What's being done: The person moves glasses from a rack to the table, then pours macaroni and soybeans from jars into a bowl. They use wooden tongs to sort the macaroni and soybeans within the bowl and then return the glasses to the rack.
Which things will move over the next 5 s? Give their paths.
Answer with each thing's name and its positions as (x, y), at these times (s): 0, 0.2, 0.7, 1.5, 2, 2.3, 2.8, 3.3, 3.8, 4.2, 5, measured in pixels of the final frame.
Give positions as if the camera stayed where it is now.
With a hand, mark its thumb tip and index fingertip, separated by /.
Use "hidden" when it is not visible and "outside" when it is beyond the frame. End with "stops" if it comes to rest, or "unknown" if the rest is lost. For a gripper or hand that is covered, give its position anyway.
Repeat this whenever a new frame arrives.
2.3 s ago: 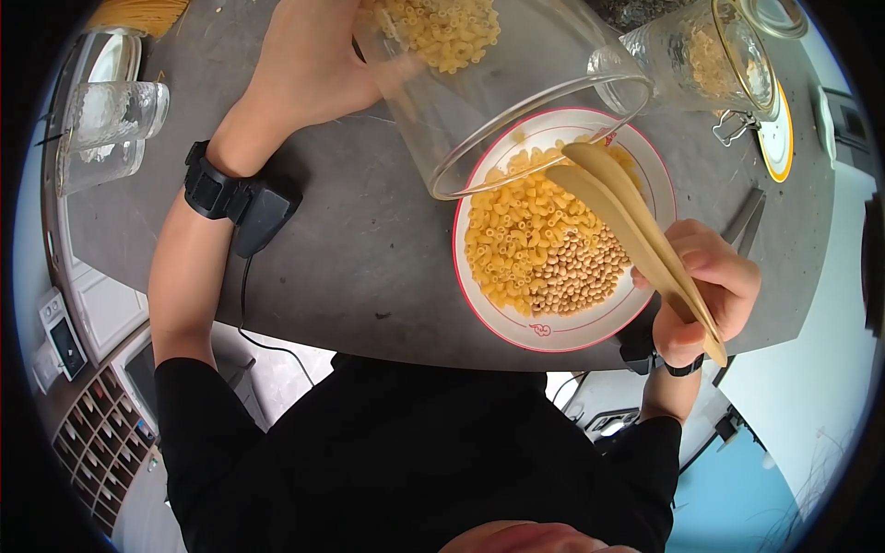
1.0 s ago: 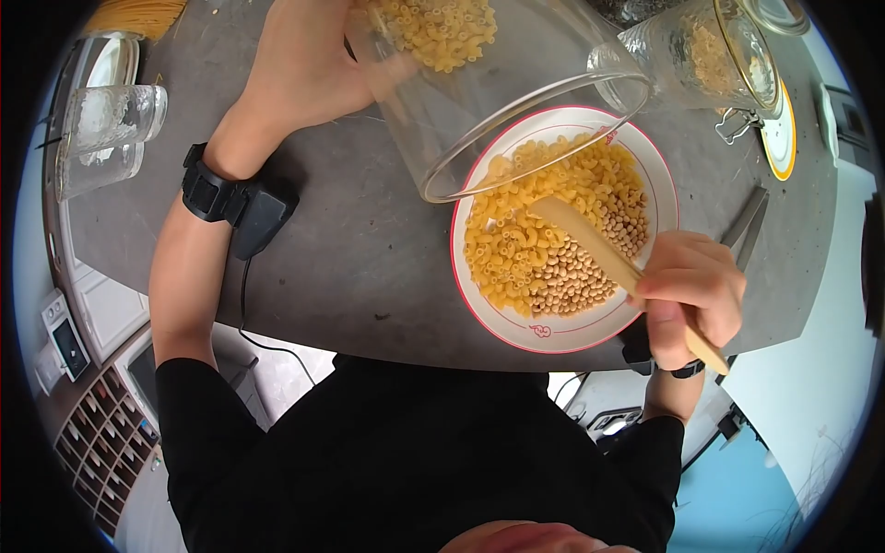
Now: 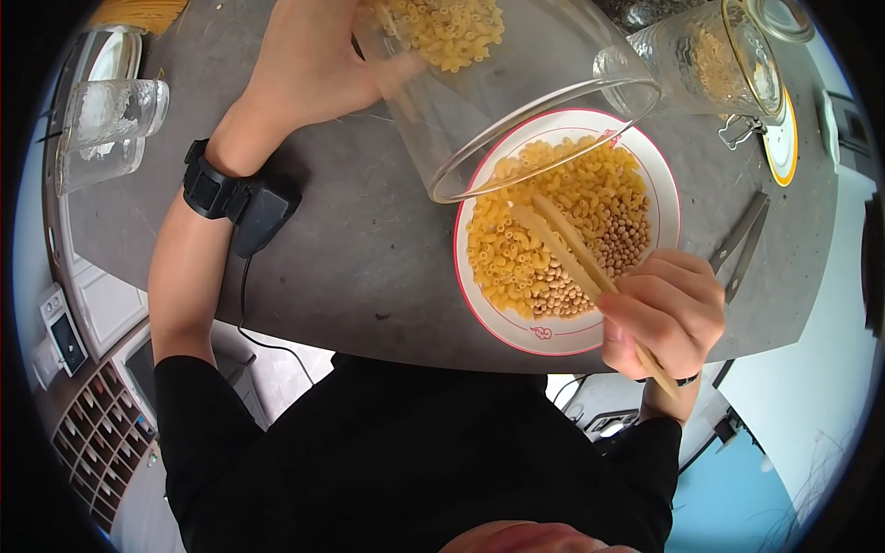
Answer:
wooden tongs: (597, 288) (640, 283) (604, 280) (636, 277) (604, 300) (602, 303) (651, 240) (614, 290) (651, 252) (607, 282) (622, 262)
right hand: (605, 299)/(607, 296) (646, 344)/(661, 314) (605, 290)/(607, 280) (647, 344)/(658, 310) (612, 319)/(608, 304) (608, 314)/(600, 308) (678, 343)/(692, 277) (622, 303)/(617, 289) (662, 353)/(683, 304) (605, 298)/(613, 268) (626, 307)/(649, 274)

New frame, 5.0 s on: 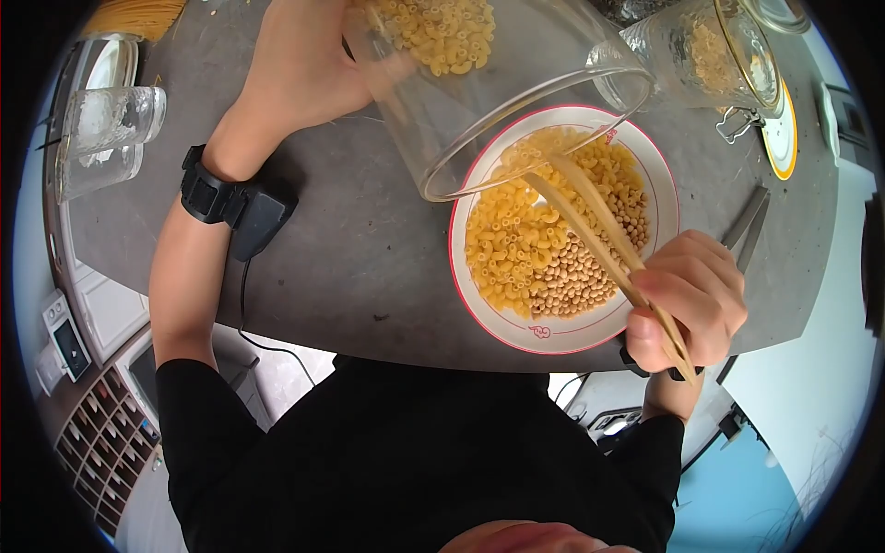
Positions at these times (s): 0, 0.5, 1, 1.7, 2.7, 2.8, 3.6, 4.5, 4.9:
wooden tongs: (618, 260) (607, 262) (621, 258) (626, 324) (697, 206) (691, 199) (667, 219) (670, 232) (636, 254)
right hand: (622, 306)/(645, 272) (602, 277)/(598, 268) (640, 341)/(667, 283) (630, 326)/(629, 308) (770, 208)/(698, 178) (756, 194)/(693, 164) (690, 209)/(684, 181) (721, 295)/(713, 231) (622, 257)/(651, 227)

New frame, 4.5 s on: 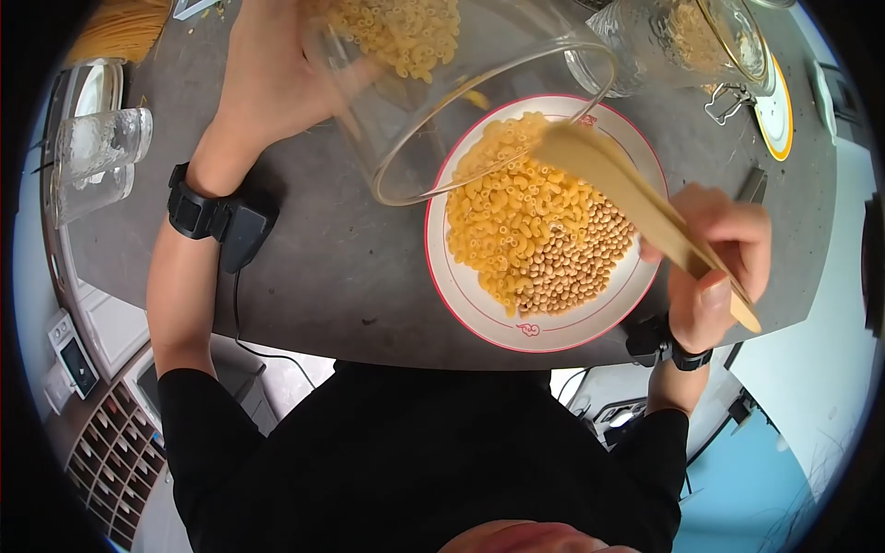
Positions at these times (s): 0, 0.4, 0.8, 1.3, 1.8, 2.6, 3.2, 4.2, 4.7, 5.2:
wooden tongs: (655, 221) (620, 246) (632, 246) (605, 252) (620, 238) (646, 260) (592, 251) (599, 256) (632, 228) (605, 241)
right hand: (713, 287)/(703, 217) (606, 250)/(634, 217) (642, 302)/(677, 247) (596, 259)/(616, 233) (635, 316)/(685, 244) (639, 319)/(682, 287) (587, 257)/(599, 229) (597, 266)/(608, 236) (648, 319)/(677, 257) (599, 248)/(622, 224)

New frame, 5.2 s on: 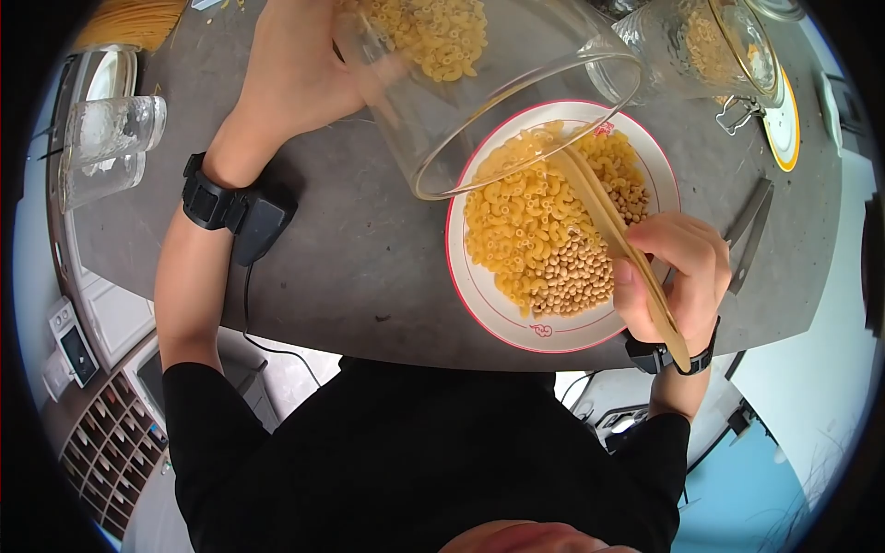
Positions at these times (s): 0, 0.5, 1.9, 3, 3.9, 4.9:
large clear macaroni jar: (480, 72) (480, 72) (457, 23) (463, 22) (461, 31) (453, 33)
wooden tongs: (622, 245) (685, 256) (679, 213) stops
left hand: (414, 45)/outside (413, 44)/outside (393, 29)/outside (399, 24)/outside stops
right hand: (614, 253)/(638, 229) (670, 303)/(706, 273) (515, 265)/(501, 178) (564, 223)/(553, 198) (524, 257)/(504, 213) (551, 240)/(540, 218)

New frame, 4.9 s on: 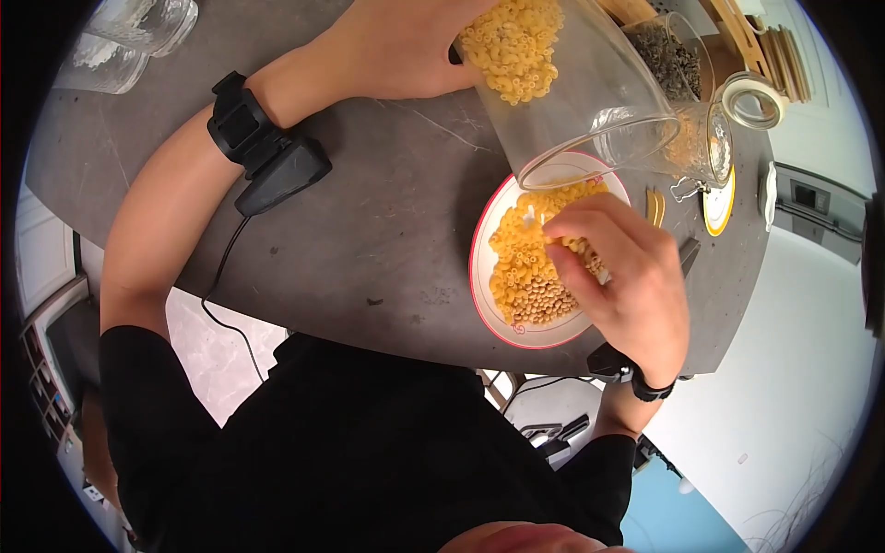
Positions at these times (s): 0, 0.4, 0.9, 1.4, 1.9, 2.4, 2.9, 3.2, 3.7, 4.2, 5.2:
right hand: (561, 250)/(565, 231) (569, 196)/(582, 152) (522, 253)/(516, 219) (556, 249)/(554, 228) (572, 208)/(583, 174) (503, 267)/(513, 219) (530, 243)/(529, 229) (558, 240)/(560, 228) (570, 226)/(583, 193) (520, 249)/(520, 227) (594, 158)/(591, 136)

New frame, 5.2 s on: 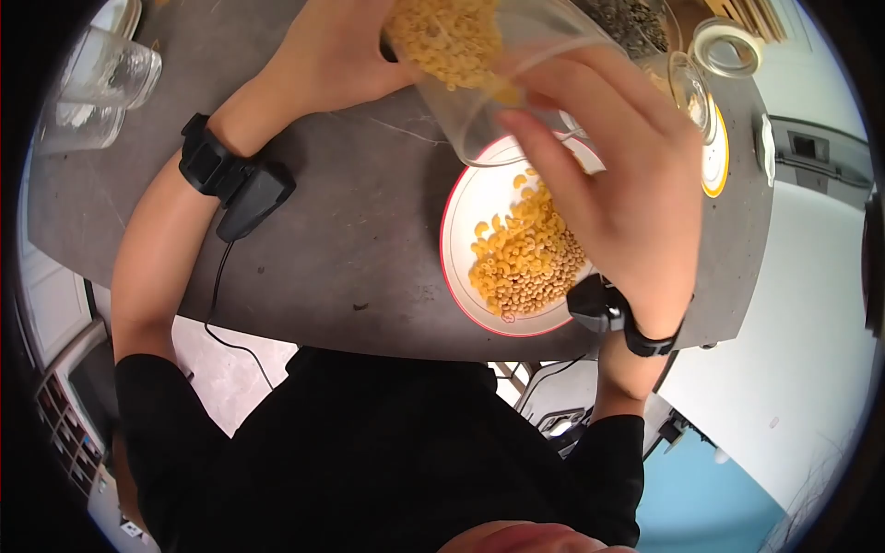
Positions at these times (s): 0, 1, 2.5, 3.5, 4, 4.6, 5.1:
large clear macaroni jar: (498, 66) outside outside outside hidden hidden hidden
wooden tongs: (632, 211) (632, 211) (632, 211) (725, 259) (678, 188) (618, 217) (626, 225)
gold-rimmed textured glass: (666, 94) (666, 94) (632, 93) (495, 71) (499, 93) (491, 103) (490, 103)
left hand: (445, 47)/outside (454, 59)/outside (617, 143)/(614, 67) (467, 84)/(528, 10) (471, 86)/(518, 27) (457, 78)/(506, 29) (452, 75)/(503, 28)
right hand: (536, 133)/(525, 110) (608, 302)/(621, 298) (629, 310)/(642, 315) (711, 250)/(700, 233) (693, 234)/(678, 180) (593, 235)/(618, 205) (601, 229)/(618, 217)

